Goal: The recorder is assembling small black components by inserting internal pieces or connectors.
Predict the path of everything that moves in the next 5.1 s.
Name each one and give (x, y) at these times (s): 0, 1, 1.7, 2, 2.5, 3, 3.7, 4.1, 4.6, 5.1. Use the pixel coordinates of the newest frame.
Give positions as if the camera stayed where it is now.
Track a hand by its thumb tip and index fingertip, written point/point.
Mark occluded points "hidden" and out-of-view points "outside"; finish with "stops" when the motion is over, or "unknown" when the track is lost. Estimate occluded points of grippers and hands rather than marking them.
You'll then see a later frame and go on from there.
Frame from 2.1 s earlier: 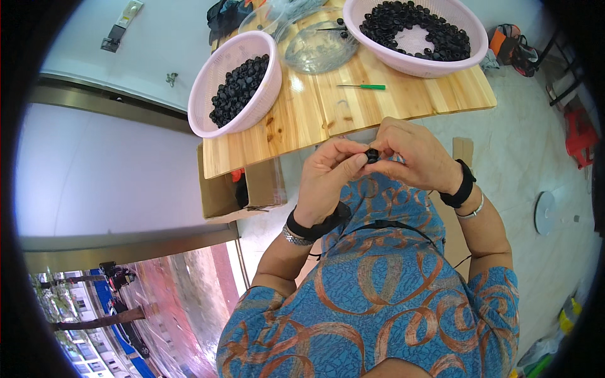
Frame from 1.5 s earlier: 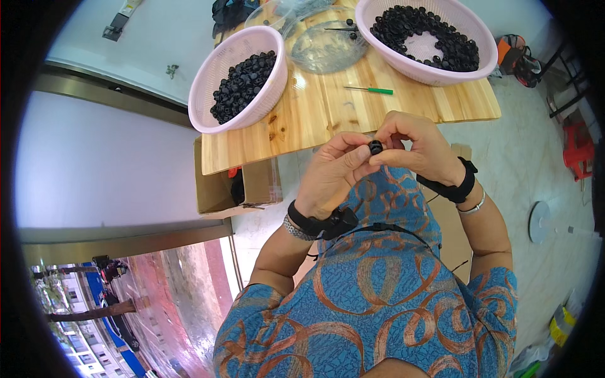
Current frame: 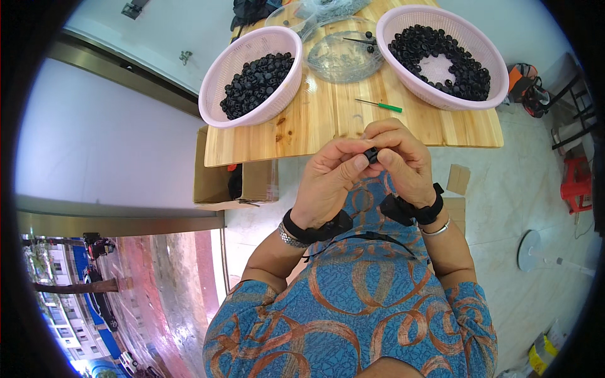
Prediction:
black round assembled component: (371, 155) (349, 152) hidden hidden hidden hidden hidden hidden hidden hidden
small black plastic insert: hidden hidden hidden hidden hidden hidden hidden (266, 140) (289, 121) (304, 118)
left hand: (355, 157)/(364, 144) (341, 157)/(345, 145) (229, 87)/(229, 71) (257, 20)/(260, 15) (290, 37)/(292, 36) (294, 28)/(290, 27) outside (262, 148)/(267, 135) (284, 128)/(289, 120) (292, 127)/(299, 113)
right hand: (381, 156)/(371, 147) (356, 165)/(358, 149) (366, 153)/(367, 134) (371, 147)/(371, 134) (385, 145)/(388, 136) (393, 144)/(394, 131) (344, 35)/(344, 34) (347, 53)/(346, 53) (339, 45)/(338, 42) (320, 104)/(315, 99)

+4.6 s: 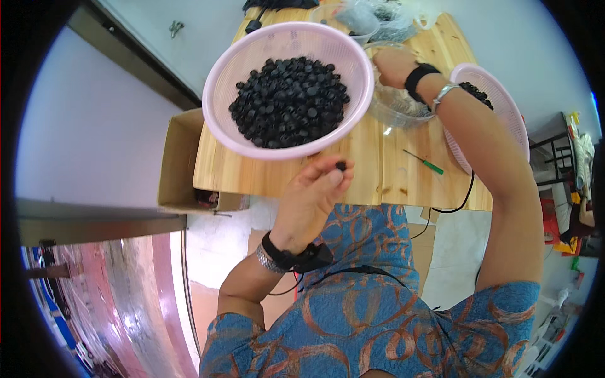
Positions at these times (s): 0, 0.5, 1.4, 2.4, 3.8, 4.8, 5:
small black plastic insert: (340, 166) (374, 177) (438, 227) (432, 199) (431, 208) (438, 222) (448, 220)
tiny metal spring: hidden (408, 181) hidden (433, 198) (432, 205) (438, 222) (447, 220)
left hand: (335, 175)/(339, 164) (359, 185)/(367, 168) (432, 235)/(437, 215) (424, 201)/(430, 192) (421, 215)/(426, 200) (427, 230)/(428, 218) (424, 226)/(427, 213)
right hand: (387, 74)/(385, 69) (419, 183)/(415, 175) (456, 243)/(462, 237) (491, 138)/(491, 133) (441, 223)/(445, 209) (433, 229)/(441, 214) (440, 229)/(449, 215)

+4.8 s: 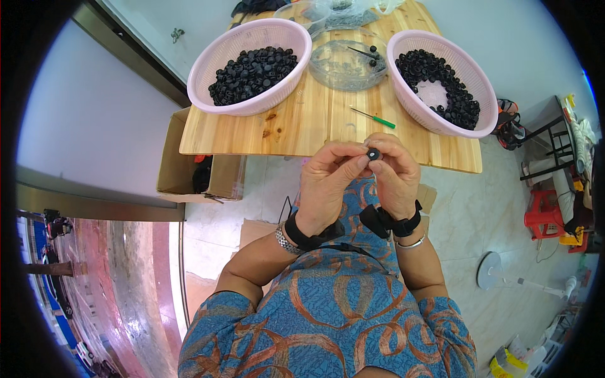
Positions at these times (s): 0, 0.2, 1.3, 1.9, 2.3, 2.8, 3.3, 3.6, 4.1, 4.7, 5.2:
small black plastic insert: (373, 154) (384, 151) (394, 159) (372, 158) (365, 161) (361, 157) (364, 158) (366, 160) (364, 163) (360, 162) (355, 167)
black hollow plastic cap: (367, 153) (367, 153) (364, 151) (351, 149) (343, 148) (345, 149) (350, 151) (355, 154) (360, 158) (356, 158) (351, 164)
tiny metal spring: (373, 154) (383, 151) (390, 160) (364, 157) (358, 157) (355, 154) hidden hidden hidden hidden hidden
left hand: (361, 161)/(360, 149) (359, 159)/(361, 147) (356, 159)/(360, 142) (340, 157)/(348, 139) (331, 154)/(336, 136) (335, 156)/(340, 138) (338, 158)/(345, 141) (345, 162)/(350, 144) (348, 167)/(349, 149) (346, 167)/(347, 149) (341, 169)/(344, 154)
right hand: (372, 164)/(374, 145) (379, 163)/(383, 145) (388, 170)/(397, 150) (372, 169)/(381, 155) (366, 171)/(375, 158) (365, 168)/(374, 155) (369, 169)/(378, 159) (371, 169)/(380, 160) (375, 173)/(383, 165) (372, 173)/(378, 166) (365, 177)/(376, 169)

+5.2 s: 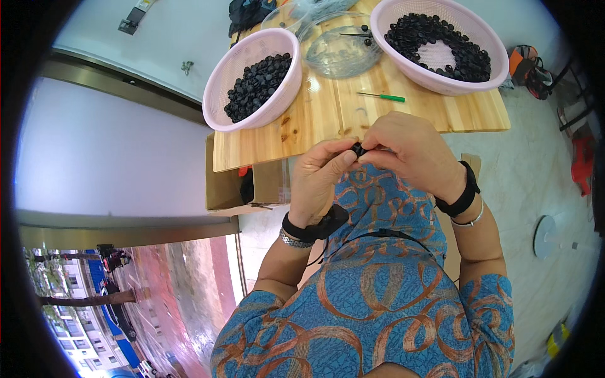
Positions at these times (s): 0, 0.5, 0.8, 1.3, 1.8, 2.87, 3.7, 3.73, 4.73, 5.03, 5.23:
small black plastic insert: (361, 151) (358, 150) (358, 148) (350, 139) (355, 142) (333, 143) (342, 139) (343, 139) (348, 156) stops
black hollow plastic cap: (356, 148) (354, 148) (354, 147) (346, 140) (351, 142) (329, 143) (340, 138) (341, 139) (346, 156) stops
left hand: (350, 155)/(351, 140) (345, 156)/(349, 143) (344, 152)/(353, 140) (336, 144)/(348, 131) (341, 149)/(350, 132) (333, 151)/(319, 133) (342, 151)/(336, 128) (342, 150)/(336, 127) (357, 167)/(339, 158) (358, 172)/(340, 155) (359, 170)/(345, 157)
right hand: (371, 159)/(380, 149) (366, 158)/(369, 146) (364, 158)/(367, 144) (364, 151)/(364, 136) (353, 152)/(351, 133) (341, 145)/(326, 132) (345, 149)/(337, 130) (347, 146)/(340, 125) (359, 163)/(349, 154) (363, 151)/(356, 155) (359, 156)/(355, 162)

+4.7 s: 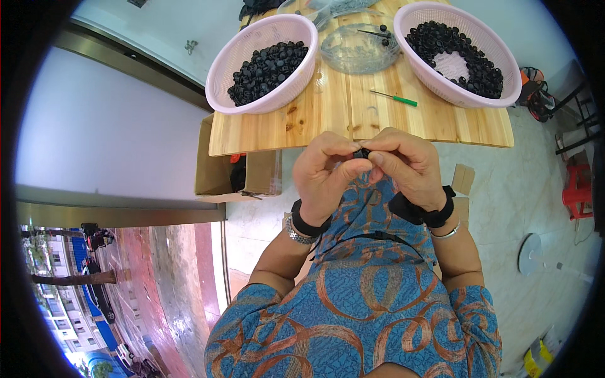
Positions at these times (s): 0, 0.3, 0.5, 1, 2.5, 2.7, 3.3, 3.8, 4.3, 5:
small black plastic insert: (363, 153) (367, 157) (364, 155) (371, 155) (446, 174) (446, 181) (422, 197) (407, 195) (402, 192) (389, 194)
black hollow plastic cap: (360, 153) (364, 157) (361, 156) (366, 156) (393, 199) (391, 202) (384, 197) (380, 183) (382, 181) (378, 185)
tiny metal spring: hidden hidden hidden hidden (445, 175) (445, 182) (418, 198) (401, 196) (396, 190) (384, 192)
left hand: (370, 166)/(353, 154) (371, 171)/(354, 151) (372, 169)/(359, 154) (370, 165)/(363, 150) (392, 209)/(390, 193) (391, 213)/(390, 196) (387, 205)/(388, 182) (376, 192)/(380, 168) (373, 188)/(379, 170) (367, 190)/(376, 176)
right hand: (373, 161)/(364, 151) (379, 150)/(369, 153) (374, 155)/(367, 160) (382, 159)/(371, 151) (451, 183)/(448, 164) (452, 190)/(448, 172) (428, 204)/(424, 189) (406, 204)/(407, 188) (401, 200)/(404, 185) (391, 202)/(396, 190)

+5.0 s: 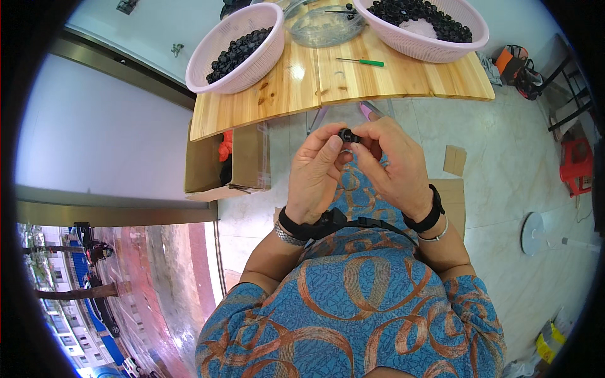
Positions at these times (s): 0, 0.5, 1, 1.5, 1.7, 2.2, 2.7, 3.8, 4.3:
small black plastic insert: (355, 139) (357, 141) (358, 143) (360, 143) (357, 140) (351, 145) (349, 147) (345, 134) (340, 107)
black hollow plastic cap: (345, 135) (351, 138) (354, 141) (355, 141) (352, 139) (351, 141) (348, 143) (343, 133) (338, 105)
left hand: (333, 140)/(342, 126) (343, 145)/(348, 129) (347, 149)/(349, 133) (350, 150)/(351, 133) (351, 151)/(350, 129) (348, 152)/(349, 133) (344, 157)/(347, 134) (328, 135)/(338, 121) (324, 108)/(330, 97)
right hand: (360, 148)/(362, 133) (363, 152)/(366, 137) (364, 153)/(368, 141) (364, 154)/(367, 139) (363, 151)/(364, 136) (363, 152)/(365, 134) (359, 158)/(359, 138) (352, 144)/(349, 124) (350, 115)/(348, 98)

